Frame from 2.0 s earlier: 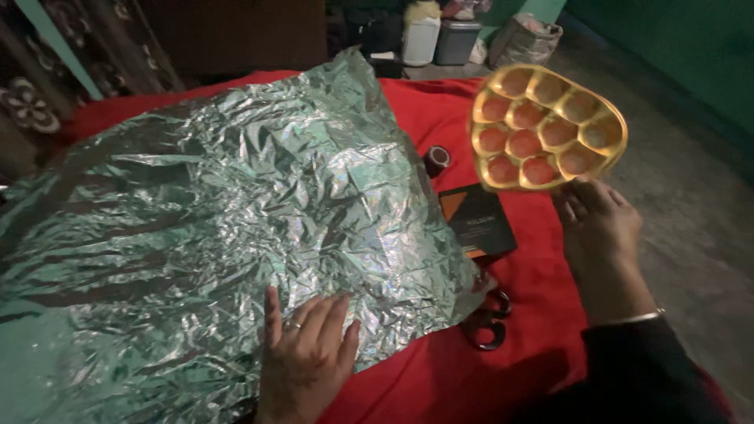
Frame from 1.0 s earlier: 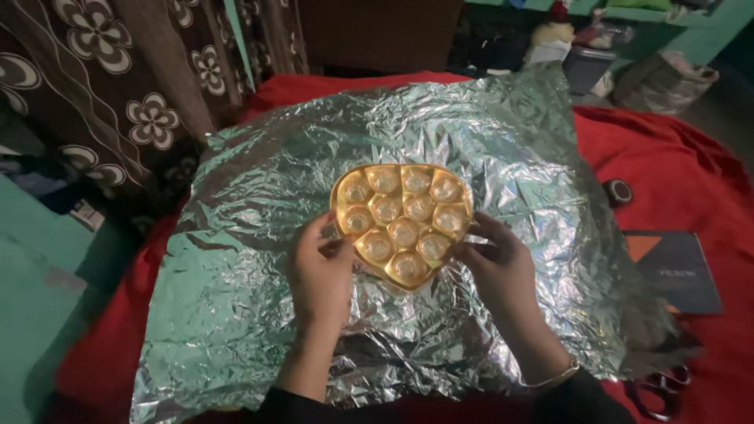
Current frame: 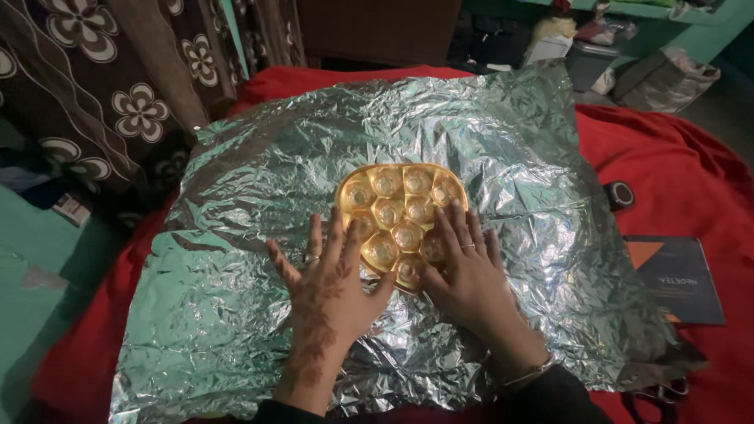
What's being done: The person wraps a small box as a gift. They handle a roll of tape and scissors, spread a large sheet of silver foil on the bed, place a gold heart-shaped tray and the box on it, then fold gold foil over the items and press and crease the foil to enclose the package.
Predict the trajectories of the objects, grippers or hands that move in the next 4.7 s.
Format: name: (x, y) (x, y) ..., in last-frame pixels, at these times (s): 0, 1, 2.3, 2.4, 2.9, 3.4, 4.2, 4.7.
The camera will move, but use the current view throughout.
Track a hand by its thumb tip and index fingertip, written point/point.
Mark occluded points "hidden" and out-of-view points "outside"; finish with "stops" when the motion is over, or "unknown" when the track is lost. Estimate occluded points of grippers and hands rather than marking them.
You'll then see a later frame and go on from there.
gold heart-shaped tray: (401, 221) (396, 220) (436, 225) (436, 226) (437, 227) (430, 225) (422, 227) (401, 222)
small black and orange box: (674, 279) (674, 279) (642, 276) (644, 277) (705, 272) (716, 276) (731, 252) (453, 221)
left hand: (392, 274)/(356, 217) (419, 278)/(392, 218) (490, 338)/(465, 271) (489, 337)/(465, 271) (490, 337)/(467, 273) (484, 336)/(460, 273) (436, 291)/(407, 243) (416, 271)/(390, 224)
right hand: (426, 266)/(443, 209) (492, 285)/(502, 225) (677, 299)/(686, 283) (678, 295)/(682, 279) outside/(748, 273) (663, 313)/(738, 259) (704, 320)/outside (475, 275)/(475, 195)

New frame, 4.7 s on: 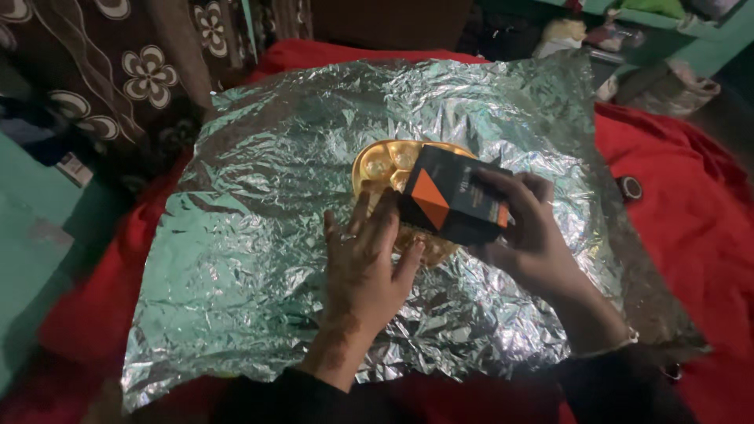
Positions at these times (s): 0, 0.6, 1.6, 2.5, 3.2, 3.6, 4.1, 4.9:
gold heart-shaped tray: (406, 194) (399, 205) (409, 210) (411, 211) (411, 211) (422, 208) stops
small black and orange box: (457, 197) (436, 184) (442, 200) (443, 201) (450, 204) (462, 204) (517, 265) (450, 192)
left hand: (417, 243)/(395, 195) (411, 238)/(388, 189) (411, 240)/(384, 197) (385, 235)/(370, 210) (410, 245)/(417, 208) (412, 256)/(396, 211) (480, 310)/(470, 256) (419, 230)/(415, 168)
right hand: (473, 251)/(480, 173) (457, 231)/(468, 175) (450, 246)/(483, 158) (448, 251)/(472, 167) (483, 264)/(486, 216) (639, 229)/(659, 208) (668, 291)/(649, 296) (583, 273)/(581, 248)

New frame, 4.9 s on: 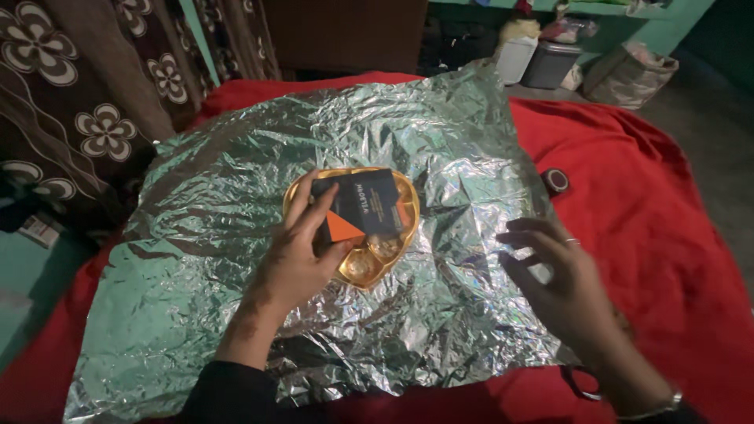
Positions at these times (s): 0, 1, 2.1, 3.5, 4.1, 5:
gold heart-shaped tray: (355, 224) (355, 224) (469, 195) (357, 210) (295, 172) (327, 224)
small black and orange box: (357, 206) (347, 210) (347, 217) hidden (353, 220) (387, 191)
left hand: (349, 243)/(336, 185) (354, 252)/(325, 199) (358, 252)/(325, 207) (347, 233)/(279, 201) (310, 240)/(288, 215) (357, 256)/(337, 242)
right hand: (504, 262)/(500, 238) (460, 249)/(450, 238) (526, 225)/(527, 214) (429, 223)/(435, 208) (373, 238)/(380, 195) (394, 238)/(421, 161)

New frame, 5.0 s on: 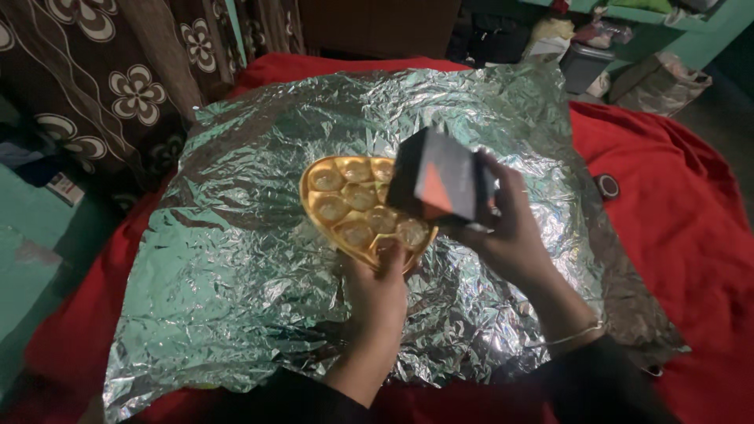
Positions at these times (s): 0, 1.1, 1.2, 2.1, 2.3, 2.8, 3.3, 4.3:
gold heart-shaped tray: (366, 208) (398, 214) (395, 216) (395, 216) (395, 216) (395, 216) (395, 216) (409, 199)
small black and orange box: (439, 179) (412, 198) (412, 200) stops
large silver and gold foil sheet: (377, 236) (377, 236) (377, 236) (507, 233) (516, 230) (439, 220) (443, 205) (405, 198)
black-handled scissors: (652, 370) (652, 370) (652, 370) (652, 370) (652, 370) (615, 325) (695, 289) hidden
left hand: (398, 243)/(376, 227) (390, 224)/(365, 207) (417, 240)/(390, 192) (591, 318)/(589, 284) (566, 274)/(568, 248) (533, 228)/(493, 202) (533, 238)/(517, 210) (411, 265)/(368, 173)
right hand: (442, 228)/(479, 151) (427, 242)/(433, 169) (432, 248)/(452, 170) (705, 256)/(672, 234) (616, 323)/(603, 295) (591, 339)/(584, 306) (662, 306)/(683, 304) (613, 177)/(603, 188)

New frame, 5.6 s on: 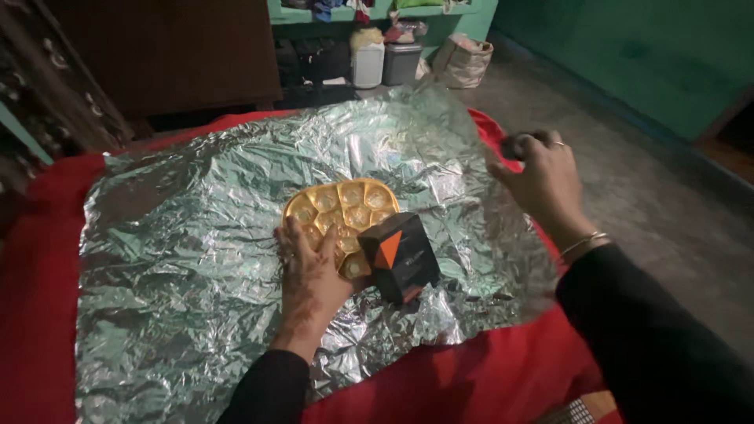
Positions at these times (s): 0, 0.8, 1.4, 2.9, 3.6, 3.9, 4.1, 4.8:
gold heart-shaped tray: (342, 224) (363, 269) stops
small black and orange box: (399, 256) (396, 213) (353, 189) (357, 205) (423, 164) (439, 197) (438, 202) (420, 176)
large silver and gold foil sheet: (306, 247) (306, 247) (317, 238) (343, 258) (347, 263) (336, 263) (329, 260) (321, 264)
roll of black tape: (516, 147) (423, 177) (355, 151) (368, 169) (441, 127) (458, 159) (461, 168) (438, 141)
left hand: (367, 283)/(333, 221) (325, 257)/(297, 202) (318, 234)/(323, 198) (293, 229)/(269, 184) (275, 236)/(271, 211) (356, 255)/(350, 211) (307, 229)/(295, 190) (303, 224)/(289, 186)
right hand: (492, 170)/(509, 156) (400, 237)/(426, 173) (356, 225)/(363, 161) (363, 241)/(373, 177) (434, 189)/(435, 136) (454, 226)/(468, 166) (445, 228)/(467, 169) (416, 205)/(450, 142)

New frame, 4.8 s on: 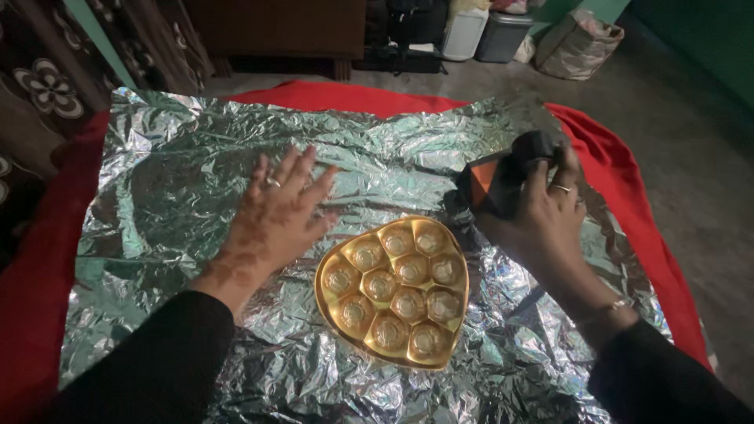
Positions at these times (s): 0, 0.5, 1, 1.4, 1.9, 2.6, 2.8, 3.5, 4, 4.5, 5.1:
gold heart-shaped tray: (395, 290) (395, 290) (390, 284) (384, 259) (384, 253) (386, 256) (392, 259) stops
small black and orange box: (495, 188) (500, 193) (504, 178) (453, 205) (406, 238) (398, 239) (396, 240) (388, 243) (381, 238) (393, 244) (389, 255)
large silver and gold foil sheet: (348, 271) (350, 271) (350, 271) (350, 271) (350, 271) (350, 271) (350, 271) (350, 271) (350, 271) (350, 271) (379, 275)
roll of black tape: (533, 150) (543, 151) (560, 173) (511, 177) (434, 200) (420, 203) (417, 202) (619, 190) (619, 215) (634, 234) (634, 234)
left hand: (337, 215)/(331, 165) (343, 208)/(324, 192) (337, 274)/(300, 250) (322, 216)/(310, 212) (332, 211)/(317, 208) (362, 208)/(338, 189) (393, 310)/(364, 188) (375, 296)/(365, 194) (367, 296)/(356, 191) (378, 296)/(367, 198) (160, 226)/(133, 217)
right hand: (479, 221)/(546, 152) (479, 210)/(559, 153) (499, 211)/(564, 164) (464, 254)/(500, 161) (432, 282)/(441, 186) (421, 278)/(427, 187) (417, 282)/(419, 190) (605, 192)/(634, 184) (609, 233)/(639, 189) (490, 238)/(486, 202) (397, 278)/(386, 251)

